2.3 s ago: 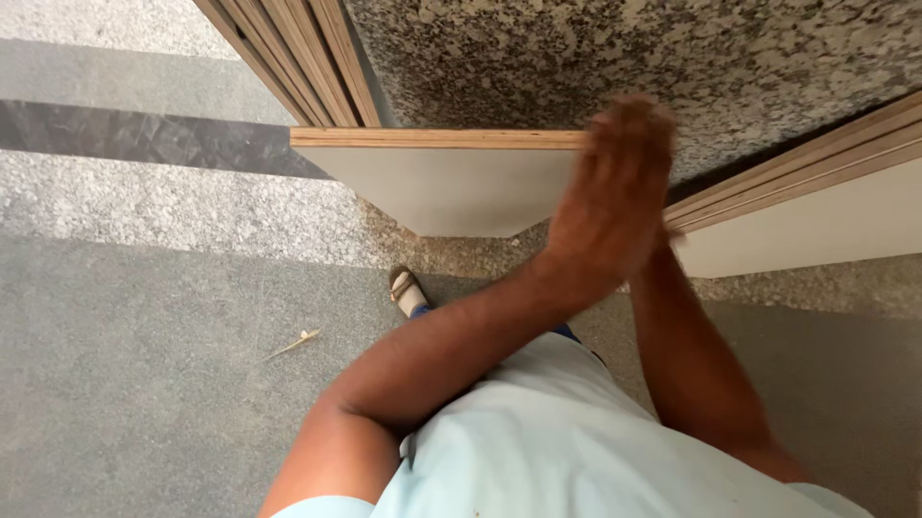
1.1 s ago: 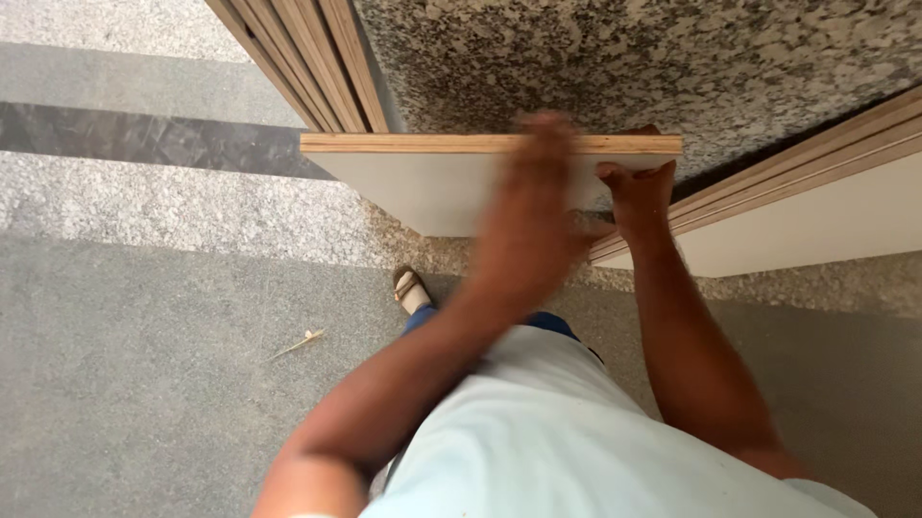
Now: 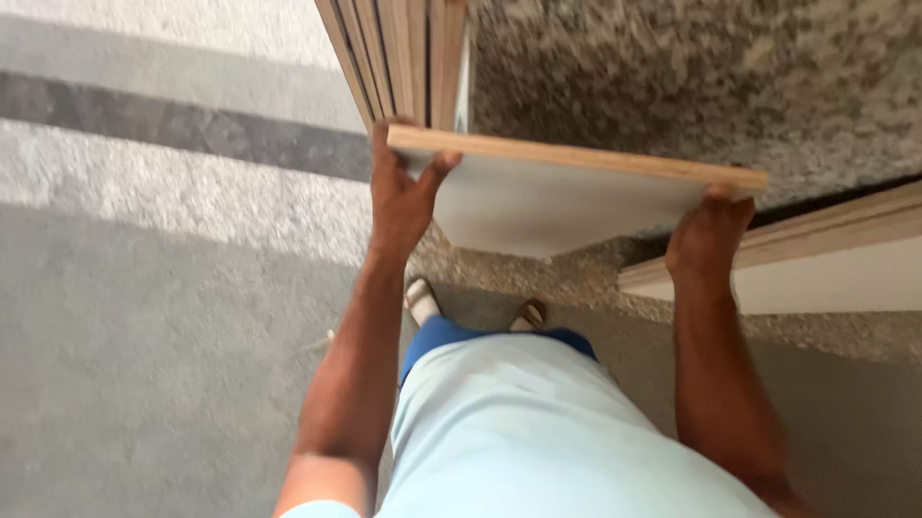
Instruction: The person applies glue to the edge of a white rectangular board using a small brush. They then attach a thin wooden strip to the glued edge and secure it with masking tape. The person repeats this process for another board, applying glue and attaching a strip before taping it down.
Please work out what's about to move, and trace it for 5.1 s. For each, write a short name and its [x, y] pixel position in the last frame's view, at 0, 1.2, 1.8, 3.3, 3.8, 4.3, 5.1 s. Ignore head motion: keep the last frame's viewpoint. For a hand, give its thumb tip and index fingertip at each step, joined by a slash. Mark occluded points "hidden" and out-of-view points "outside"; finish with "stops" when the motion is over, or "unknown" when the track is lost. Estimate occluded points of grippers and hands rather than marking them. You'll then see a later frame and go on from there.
white laminated plywood board: [559, 194] [345, 106] [350, 108] [367, 130] [374, 138] [367, 144] [387, 145]
left hand: [470, 128]/[422, 96] [275, 86]/[234, 47] [273, 83]/[234, 48] unknown
right hand: [717, 135]/[716, 146] [330, 101]/[381, 31] [530, 149]/[584, 94] [513, 115]/[537, 119] [515, 135]/[540, 135] [510, 140]/[534, 140] [491, 144]/[529, 129]

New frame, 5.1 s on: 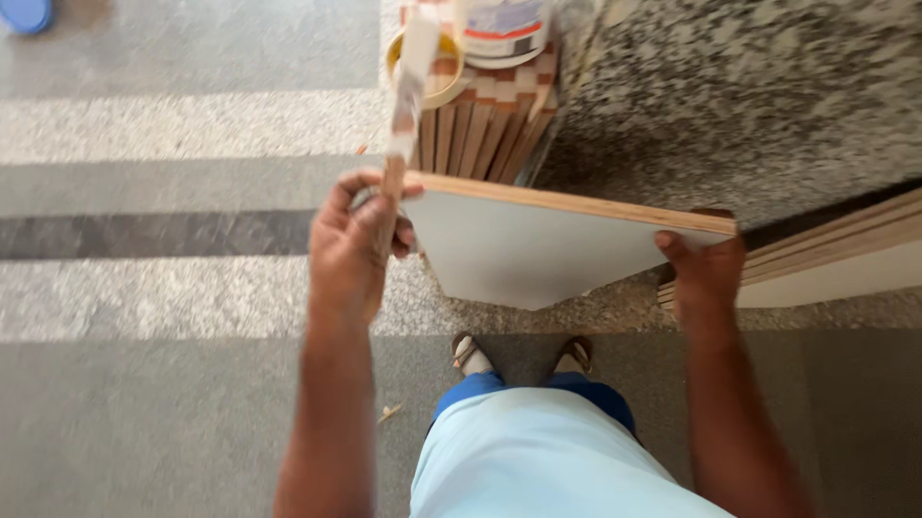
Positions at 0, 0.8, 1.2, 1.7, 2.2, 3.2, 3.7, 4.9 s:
white laminated plywood board: [543, 242] [566, 250] [569, 259] [572, 265] [570, 263] [576, 253] [581, 255] [587, 262]
wooden glue spreader stick: [401, 137] [433, 239] [472, 266] [423, 264] [407, 254] [485, 234] [517, 269] [436, 257]
left hand: [382, 196]/[383, 180] [438, 292]/[423, 264] [461, 333]/[455, 304] [408, 332]/[403, 303] [386, 321]/[381, 292] [461, 292]/[456, 268] [493, 331]/[489, 307] [435, 318]/[424, 295]
right hand: [656, 228]/[684, 208] [684, 249]/[711, 240] [684, 263]/[712, 254] [684, 278]/[709, 266] [683, 277]/[708, 265] [689, 265]/[712, 252] [691, 266]/[713, 252] [690, 274]/[712, 258]

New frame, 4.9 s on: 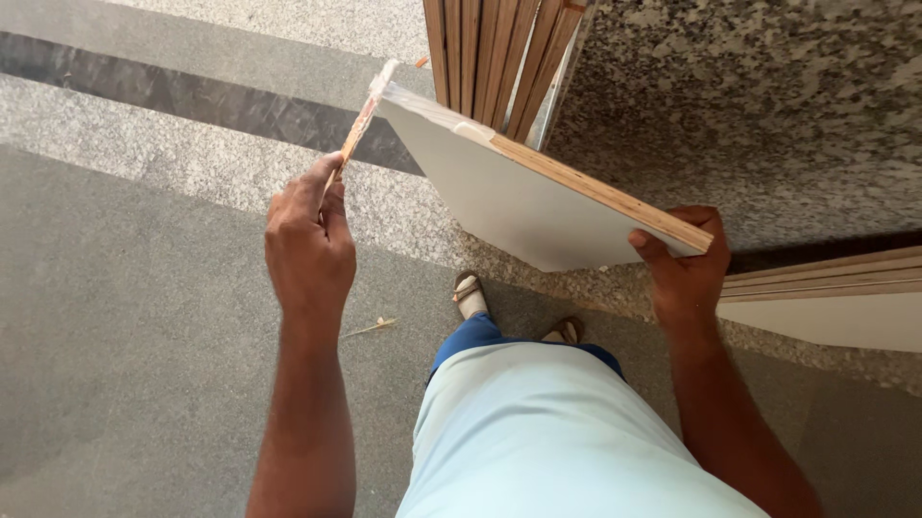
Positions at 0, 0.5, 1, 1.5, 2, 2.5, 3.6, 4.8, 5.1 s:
white laminated plywood board: [533, 193] [535, 198] [528, 199] [541, 206] [538, 199] [544, 206] [560, 212] [556, 207] [550, 205]
wooden glue spreader stick: [357, 131] [524, 200] [545, 243] [549, 195] [549, 237] [578, 233] [605, 239] [497, 183] [580, 241]
left hand: [341, 193]/[337, 167] [473, 251]/[481, 222] [493, 294]/[501, 263] [508, 261]/[508, 229] [501, 298]/[503, 272] [539, 300]/[543, 269] [562, 291]/[569, 262] [480, 249]/[460, 221] [548, 298]/[549, 275]
right hand: [634, 232]/[664, 222] [636, 236]/[667, 224] [637, 241]/[667, 229] [636, 247]/[666, 233] [642, 247]/[668, 230] [638, 253]/[657, 236] stops

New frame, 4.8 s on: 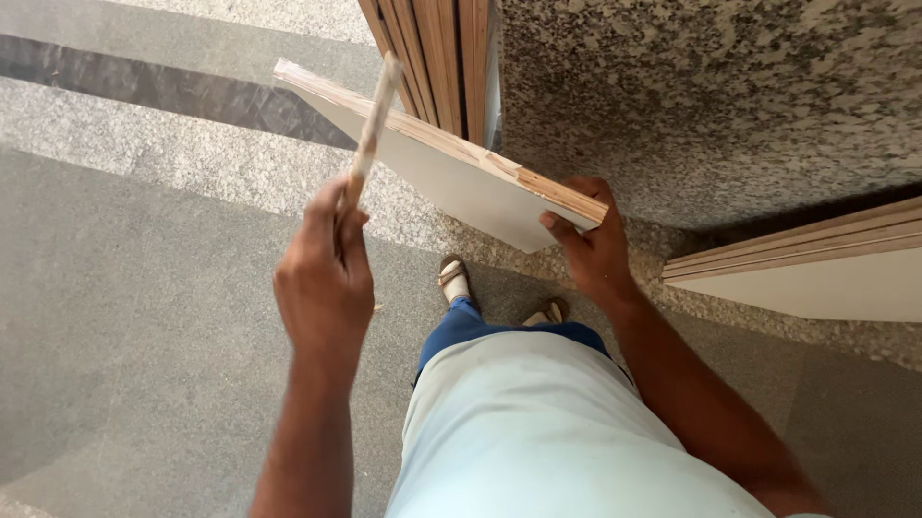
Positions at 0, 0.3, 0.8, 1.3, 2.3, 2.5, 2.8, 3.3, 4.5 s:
white laminated plywood board: [454, 170] [446, 167] [449, 168] [450, 167] [461, 158] [460, 160] [463, 155] [461, 156] [442, 149]
wooden glue spreader stick: [369, 141] [455, 199] [514, 249] [537, 250] [559, 239] [521, 191] [546, 225] [503, 200] [464, 211]
left hand: [354, 210]/[336, 183] [425, 258]/[424, 235] [487, 300]/[480, 276] [493, 316]/[492, 287] [518, 306]/[516, 277] [493, 259]/[486, 230] [515, 289]/[510, 262] [485, 263]/[477, 239] [409, 251]/[404, 228]
right hand: [544, 214]/[562, 194] [543, 216]/[559, 193] [544, 214]/[560, 192] [546, 216]/[560, 194] [554, 210]/[570, 181] [551, 210]/[568, 179] [550, 208]/[566, 179] [553, 206]/[569, 181] [549, 191]/[560, 169]

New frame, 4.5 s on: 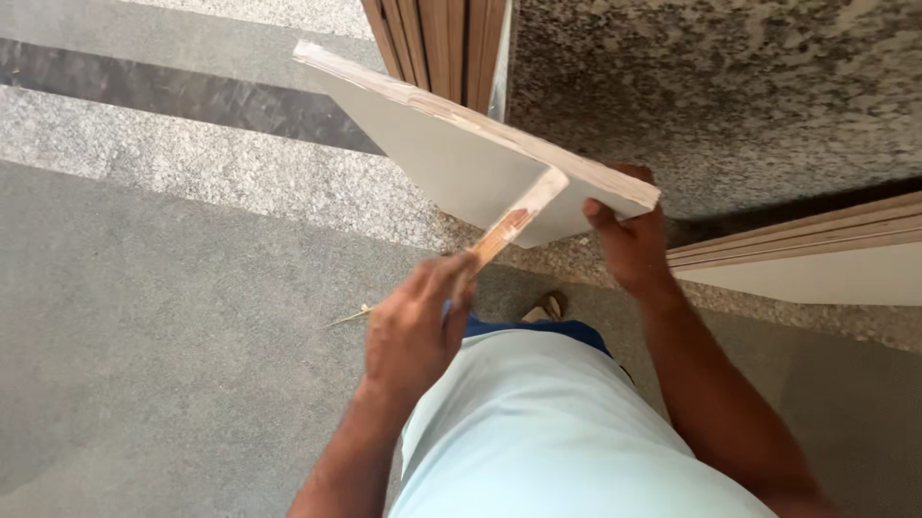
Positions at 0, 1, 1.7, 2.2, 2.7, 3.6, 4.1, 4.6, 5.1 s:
wooden glue spreader stick: [509, 227] [440, 193] [435, 211] [335, 145] [382, 170] [253, 119] [234, 115] [235, 94] [275, 98]
left hand: [453, 270]/[447, 247] [400, 252]/[394, 227] [395, 262]/[394, 241] [317, 218]/[310, 194] [342, 232]/[352, 211] [253, 186]/[241, 161] [243, 183]/[230, 155] [221, 148]/[215, 136] [255, 155]/[250, 133]
right hand: [589, 202]/[597, 178] [583, 207]/[596, 185] [578, 218]/[589, 194] [577, 218]/[589, 194] [576, 217]/[588, 196] stops

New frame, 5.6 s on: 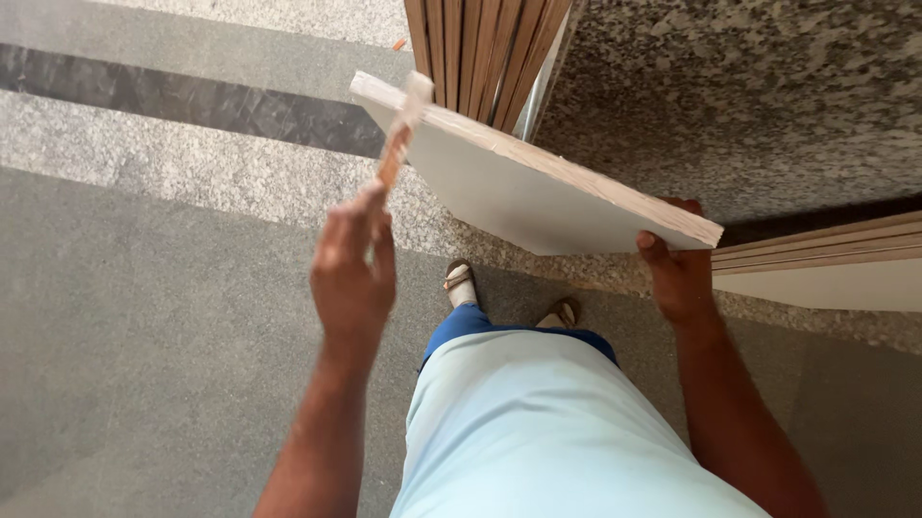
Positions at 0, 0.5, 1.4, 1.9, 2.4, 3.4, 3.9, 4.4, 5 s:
white laminated plywood board: [526, 183] [529, 184] [520, 185] [521, 195] [518, 192] [526, 173] [543, 186] [548, 191] [557, 185]
wooden glue spreader stick: [398, 145] [464, 179] [573, 205] hidden hidden hidden hidden hidden hidden
left hand: [387, 218]/[382, 191] [436, 246]/[433, 215] [513, 257]/[517, 227] unknown
right hand: [644, 234]/[650, 216] [645, 236]/[652, 215] [642, 236]/[651, 214] [632, 221]/[633, 199] [629, 217]/[635, 207] [641, 209]/[648, 189] [647, 222]/[653, 198] [658, 227]/[654, 209] [661, 222]/[666, 200]

